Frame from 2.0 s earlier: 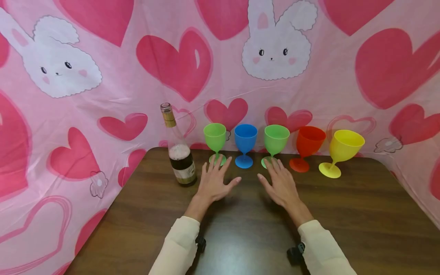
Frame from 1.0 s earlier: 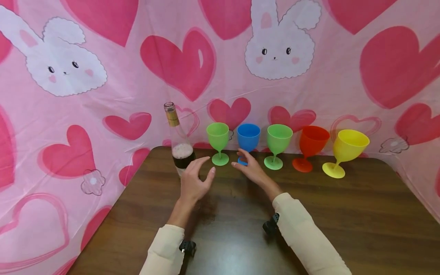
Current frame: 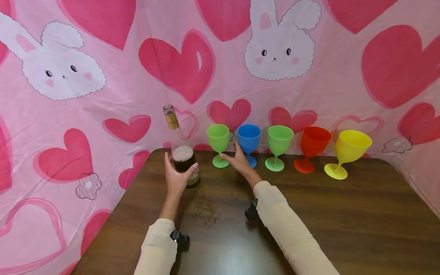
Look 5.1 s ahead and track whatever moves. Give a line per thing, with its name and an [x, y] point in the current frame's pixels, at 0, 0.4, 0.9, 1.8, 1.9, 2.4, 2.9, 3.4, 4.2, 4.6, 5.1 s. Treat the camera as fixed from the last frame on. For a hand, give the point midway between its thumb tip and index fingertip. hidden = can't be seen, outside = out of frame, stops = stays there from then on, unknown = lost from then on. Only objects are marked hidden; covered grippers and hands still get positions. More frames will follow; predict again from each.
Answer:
glass wine bottle: [182, 152] [182, 152] [182, 152] [182, 151] [182, 151] [182, 152] [183, 152] [185, 154] [190, 154] [192, 154] [195, 155]
green plastic goblet: [219, 143] [219, 143] [220, 142] [220, 145] [220, 144] [221, 147] [225, 152] [230, 157] [256, 162] [266, 164] [273, 167]
left hand: [179, 158] [179, 157] [178, 156] [181, 154] [182, 154] [187, 156] [188, 159] [191, 162] [194, 163] stops
right hand: [228, 146] [222, 140] [218, 139] [218, 140] [217, 140] [217, 140] [221, 146] [227, 150] [253, 156] [263, 158] [272, 163]

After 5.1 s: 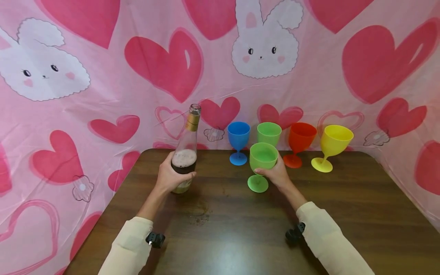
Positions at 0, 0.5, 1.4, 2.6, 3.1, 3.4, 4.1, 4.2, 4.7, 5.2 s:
glass wine bottle: [186, 154] [186, 154] [195, 157] [202, 161] [202, 162] [201, 162] [200, 161] stops
left hand: [187, 163] [186, 164] [191, 166] [197, 165] [197, 167] [197, 167] [195, 165] stops

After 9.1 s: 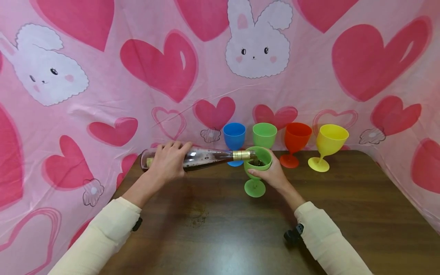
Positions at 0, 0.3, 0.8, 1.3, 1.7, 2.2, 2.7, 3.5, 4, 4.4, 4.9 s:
glass wine bottle: [195, 158] [194, 158] [194, 159] [196, 163] [198, 166] [200, 164] [196, 161] stops
green plastic goblet: [257, 168] [257, 168] [258, 168] [257, 169] [258, 168] [256, 167] [249, 166] [216, 157] [210, 151] [208, 147] [207, 146]
left hand: [188, 159] [188, 159] [188, 159] [190, 165] [193, 168] [196, 171] [196, 170] [197, 173] stops
right hand: [253, 160] [253, 160] [253, 160] [254, 161] [255, 161] [254, 161] [247, 158] [214, 150] [207, 143] [206, 139] [206, 138]

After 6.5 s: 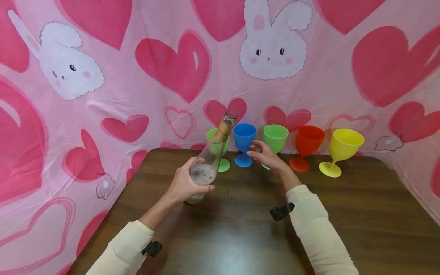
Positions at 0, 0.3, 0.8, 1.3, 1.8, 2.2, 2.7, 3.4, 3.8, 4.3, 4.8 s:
glass wine bottle: [208, 163] [207, 163] [207, 163] [207, 164] [208, 164] [208, 164] [211, 165] [212, 167] [213, 168] [212, 170] [211, 172]
blue plastic goblet: [244, 142] [244, 142] [244, 142] [243, 142] [243, 145] [245, 147] [260, 159] [264, 171] stops
right hand: [250, 146] [254, 142] [250, 132] [246, 129] [242, 132] [246, 134] [261, 145] [265, 159] stops

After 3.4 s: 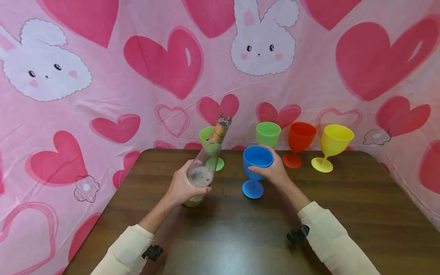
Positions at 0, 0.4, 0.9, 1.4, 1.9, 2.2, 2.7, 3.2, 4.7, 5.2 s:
glass wine bottle: [204, 166] [206, 166] [205, 168] [203, 171] [200, 172] [198, 170] [195, 168] [194, 165] [191, 163] [191, 162]
left hand: [206, 177] [206, 176] [202, 176] [198, 177] [196, 178] [194, 175] [190, 173] [189, 170] [186, 166] [185, 165]

